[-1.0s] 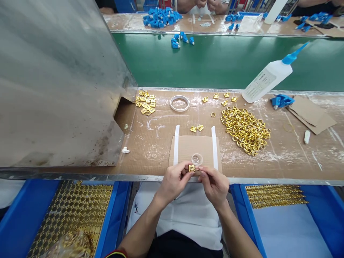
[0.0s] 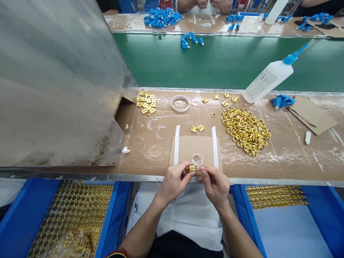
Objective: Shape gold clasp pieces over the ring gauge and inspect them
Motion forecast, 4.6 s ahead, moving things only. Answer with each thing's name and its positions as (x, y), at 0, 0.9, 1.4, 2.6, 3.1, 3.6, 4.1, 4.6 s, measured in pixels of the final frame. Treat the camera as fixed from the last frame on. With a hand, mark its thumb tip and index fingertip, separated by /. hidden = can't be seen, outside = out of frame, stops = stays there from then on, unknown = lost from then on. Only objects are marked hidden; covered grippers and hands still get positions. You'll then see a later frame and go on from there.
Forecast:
square gold clasp plate: (192, 168) (190, 169) (173, 188) outside outside outside outside hidden
thin applicator stick: (198, 171) (205, 160) hidden hidden hidden hidden hidden hidden
left hand: (192, 172)/(195, 167) (191, 173)/(192, 167) (176, 192)/(177, 180) outside outside/(28, 244) outside unknown
right hand: (203, 171)/(198, 170) (212, 162)/(206, 162) (215, 170)/(211, 166) outside/(11, 179) unknown

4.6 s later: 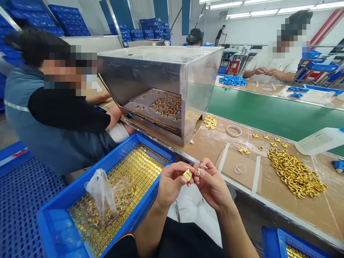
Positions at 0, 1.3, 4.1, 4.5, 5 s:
square gold clasp plate: (188, 175) (196, 153) (193, 155) (193, 149) (193, 150)
gold clasp ring: (198, 172) (199, 152) (195, 153) (195, 148) (196, 149)
left hand: (186, 178)/(188, 170) (198, 155)/(198, 151) (192, 152)/(194, 155) (195, 145)/(194, 153) (197, 147)/(196, 154)
right hand: (198, 170)/(200, 168) (199, 152)/(198, 155) (195, 158)/(198, 156) (197, 152)/(197, 146) (197, 153)/(198, 145)

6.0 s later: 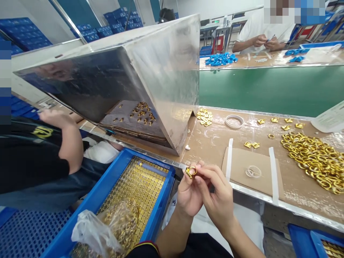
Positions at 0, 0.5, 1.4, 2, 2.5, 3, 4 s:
square gold clasp plate: (189, 173) (188, 179) (189, 174) (188, 182) (186, 184) (189, 175) (190, 175)
gold clasp ring: (192, 171) (191, 175) (193, 172) (191, 179) (189, 181) (192, 173) (193, 173)
left hand: (191, 172)/(192, 174) (188, 179)/(189, 176) (190, 172)/(190, 173) (189, 181)/(190, 183) (187, 181)/(190, 184) (188, 172)/(191, 174) (190, 171)/(191, 177)
right hand: (198, 176)/(194, 171) (196, 176)/(191, 175) (199, 172)/(193, 176) (194, 177)/(189, 179) (193, 178)/(187, 182) (198, 174)/(193, 176) (198, 175)/(195, 178)

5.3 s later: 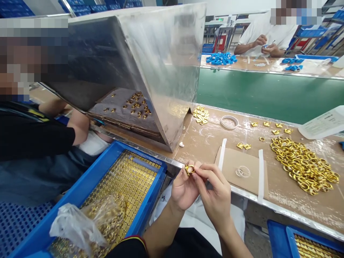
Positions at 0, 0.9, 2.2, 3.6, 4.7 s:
square gold clasp plate: (188, 171) (182, 176) (188, 191) (187, 175) (193, 192)
gold clasp ring: (191, 169) (185, 174) (190, 189) (190, 174) (196, 187)
left hand: (191, 168)/(187, 172) (186, 174)/(183, 179) (191, 190)/(188, 191) (189, 173)/(189, 177) (194, 193)/(194, 194)
right hand: (196, 174)/(191, 172) (190, 176)/(187, 173) (192, 186)/(189, 191) (195, 174)/(191, 172) (194, 197)/(197, 177)

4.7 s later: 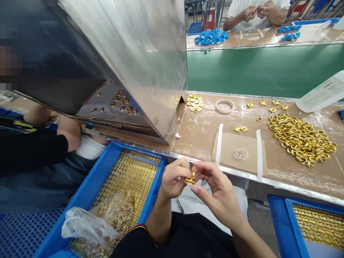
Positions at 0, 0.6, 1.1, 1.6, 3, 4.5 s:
square gold clasp plate: (190, 181) (192, 183) (307, 219) (327, 249) hidden hidden
gold clasp ring: (192, 176) (195, 178) (314, 220) (334, 252) hidden hidden
left hand: (191, 182)/(192, 183) (193, 186)/(194, 177) (225, 194)/(229, 193) (244, 200)/(244, 203) (236, 133)/(240, 130) unknown
right hand: (191, 186)/(192, 166) (196, 188)/(194, 167) (312, 228)/(312, 214) (322, 243)/(328, 244) (245, 131)/(238, 129) (264, 153)/(254, 153)

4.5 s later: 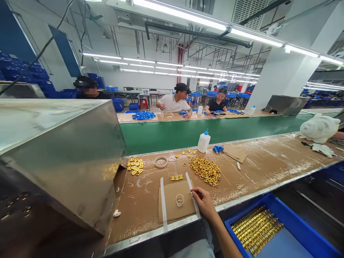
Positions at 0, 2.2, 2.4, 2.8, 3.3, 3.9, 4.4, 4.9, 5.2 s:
square gold clasp plate: hidden hidden hidden hidden (155, 227) (168, 217) (176, 218) (177, 212) (176, 213)
thin applicator stick: hidden hidden hidden hidden hidden hidden hidden (185, 211) (182, 198)

